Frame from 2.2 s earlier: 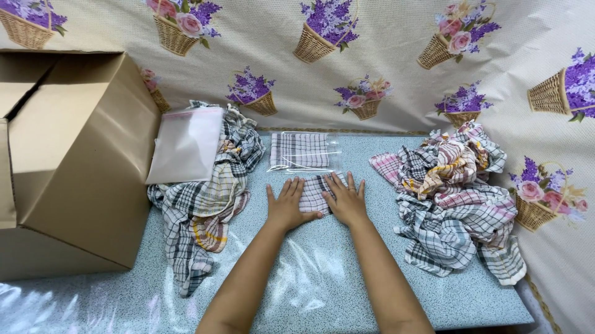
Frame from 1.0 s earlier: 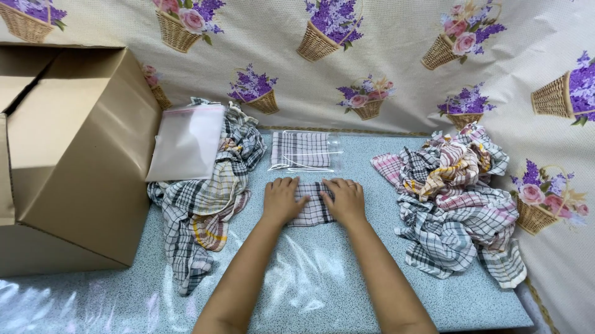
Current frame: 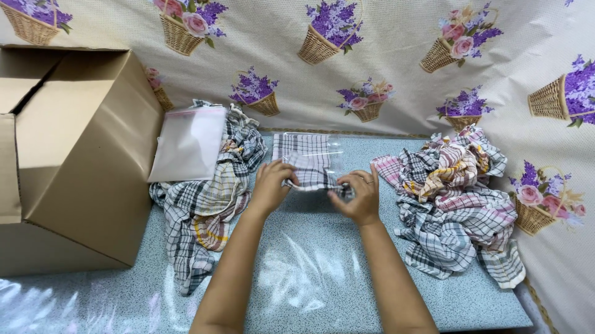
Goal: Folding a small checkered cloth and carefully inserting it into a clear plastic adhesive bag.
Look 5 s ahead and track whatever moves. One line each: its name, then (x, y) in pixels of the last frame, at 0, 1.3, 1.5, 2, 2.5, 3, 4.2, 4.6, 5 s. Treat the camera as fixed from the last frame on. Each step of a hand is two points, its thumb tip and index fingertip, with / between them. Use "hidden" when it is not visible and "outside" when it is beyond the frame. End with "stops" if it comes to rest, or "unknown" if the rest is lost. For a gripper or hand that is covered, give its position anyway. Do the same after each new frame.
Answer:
small black-and-white checkered cloth: (314, 182) (312, 203) (310, 203) (309, 199) (307, 194) (318, 191) (315, 177) (312, 174) (315, 193)
left hand: (291, 185)/(296, 187) (308, 218)/(289, 184) (306, 200)/(290, 181) (313, 212)/(304, 189) (291, 194)/(294, 176) (300, 218)/(302, 208) (289, 181)/(293, 175) (286, 167)/(289, 162) (291, 166)/(290, 167)
right hand: (328, 191)/(339, 186) (322, 219)/(335, 185) (324, 198)/(337, 178) (301, 203)/(302, 188) (310, 197)/(316, 183) (314, 209)/(312, 203) (339, 183)/(335, 177) (339, 181)/(343, 180) (343, 183)/(342, 178)

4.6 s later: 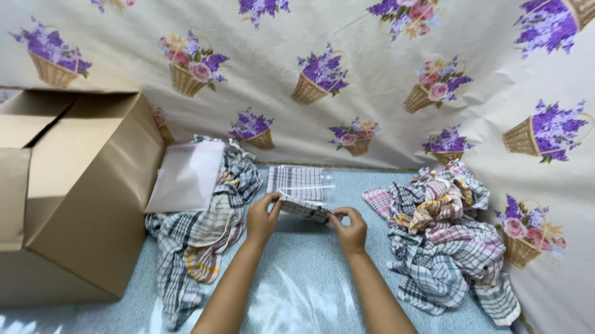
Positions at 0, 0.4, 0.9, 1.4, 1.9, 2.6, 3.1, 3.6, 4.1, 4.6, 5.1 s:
small black-and-white checkered cloth: (304, 209) (306, 227) (307, 215) (310, 226) (310, 234) (302, 233) stops
clear plastic adhesive bag: (187, 176) (187, 176) (187, 176) (187, 176) (187, 176) (187, 176) (190, 178) (230, 164) (304, 204) (307, 211) (312, 225)
left hand: (279, 201)/(282, 197) (283, 201)/(282, 201) (280, 217)/(285, 207) (311, 233)/(311, 216) (311, 248)/(301, 217) (224, 192)/(211, 180) (200, 201)/(196, 198) (220, 181)/(224, 177) (267, 197)/(278, 202) (251, 189)/(280, 197) (272, 224)/(294, 201)
right hand: (330, 215)/(334, 214) (333, 218)/(332, 213) (330, 224)/(333, 220) (307, 242)/(313, 218) (312, 254)/(320, 221) (311, 233)/(313, 217) (314, 229)/(315, 218) (322, 225)/(325, 215) (340, 211)/(332, 199) (339, 212)/(342, 205) (343, 211)/(346, 209)

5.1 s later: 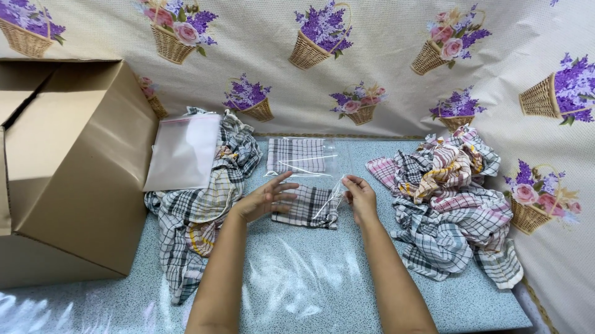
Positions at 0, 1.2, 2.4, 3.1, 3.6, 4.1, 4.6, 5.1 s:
small black-and-white checkered cloth: (305, 206) (309, 208) (328, 200) (343, 206) (327, 226) (332, 216) (340, 217) (341, 222)
clear plastic adhesive bag: (313, 197) (302, 202) (302, 207) (297, 208) (296, 211) (296, 210) (297, 211) (302, 215)
left hand: (271, 197)/(293, 172) (315, 207)/(298, 186) (314, 217)/(301, 187) (296, 209)/(294, 185) (296, 216)/(292, 189) (299, 216)/(294, 188) (296, 216)/(292, 189) (311, 218)/(309, 198)
right hand: (344, 181)/(347, 179) (329, 203)/(336, 197) (351, 187)/(357, 171) (365, 185)/(356, 163) (313, 199)/(298, 186) (304, 220)/(298, 214) (302, 223)/(313, 201) (331, 205)/(337, 194)

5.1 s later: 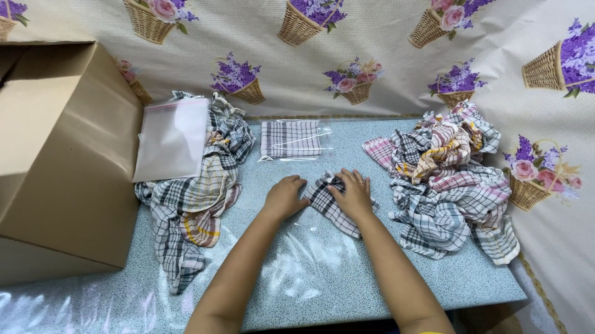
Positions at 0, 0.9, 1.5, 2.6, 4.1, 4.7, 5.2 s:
small black-and-white checkered cloth: (339, 204) (358, 208) (336, 217) (334, 215) (334, 209) stops
left hand: (308, 201)/(306, 181) (311, 198)/(309, 193) (310, 200)/(309, 192) (311, 194)/(304, 196) (308, 203)/(304, 202) stops
right hand: (328, 187)/(334, 176) (360, 181)/(354, 179) (328, 189)/(330, 184) (316, 214)/(315, 193) (299, 217)/(302, 194) (295, 220)/(299, 199) (293, 217)/(300, 199)

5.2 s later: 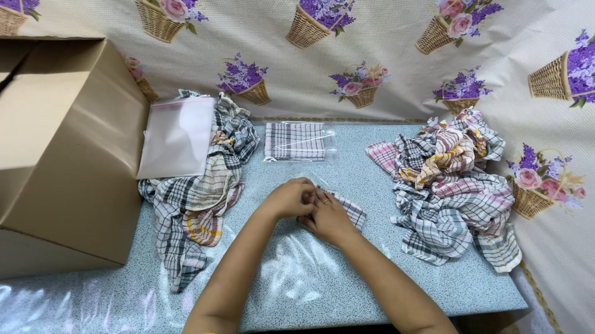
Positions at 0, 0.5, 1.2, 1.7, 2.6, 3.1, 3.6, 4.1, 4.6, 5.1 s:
small black-and-white checkered cloth: (336, 213) (331, 216) (308, 209) (305, 207) (305, 210) (305, 208) (303, 206) (307, 207) (302, 205) (310, 212)
clear plastic adhesive bag: (308, 192) (302, 197) (288, 200) (284, 196) (283, 193) (284, 192) (282, 192) (286, 195) (285, 194) (303, 207)
left hand: (311, 208)/(310, 206) (313, 202)/(315, 198) (290, 223)/(264, 183) (287, 208)/(266, 187) (283, 208)/(283, 194) (284, 209)/(282, 194) (283, 209)/(284, 192) (303, 221)/(307, 211) (298, 213)/(296, 211) (308, 222)/(308, 218)
right hand: (296, 220)/(303, 202) (292, 217)/(299, 196) (281, 213)/(284, 185) (278, 212)/(282, 182) (288, 203)/(287, 182) (297, 200)/(293, 186) (285, 217)/(292, 187) (298, 225)/(292, 213) (293, 218)/(287, 198) (297, 223)/(293, 194)

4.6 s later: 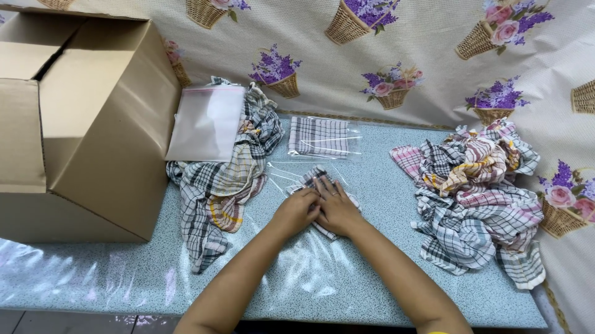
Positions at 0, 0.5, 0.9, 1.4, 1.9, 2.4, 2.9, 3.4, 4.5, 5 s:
clear plastic adhesive bag: (308, 187) (326, 202) (322, 194) (317, 197) stops
left hand: (319, 208)/(318, 206) (330, 218)/(330, 214) (328, 217)/(327, 212) (331, 217)/(335, 210) (312, 200)/(302, 177) (306, 200)/(301, 182) (304, 196)/(304, 183) (306, 199)/(303, 183) (313, 208)/(300, 183) (320, 225)/(303, 183)
right hand: (315, 212)/(309, 192) (318, 218)/(316, 189) (303, 202)/(303, 172) (306, 192)/(308, 176) (308, 194)/(310, 174) (307, 195)/(312, 176) (306, 199)/(308, 179) (309, 204)/(317, 186) (310, 207)/(310, 186) (313, 208)/(312, 187)

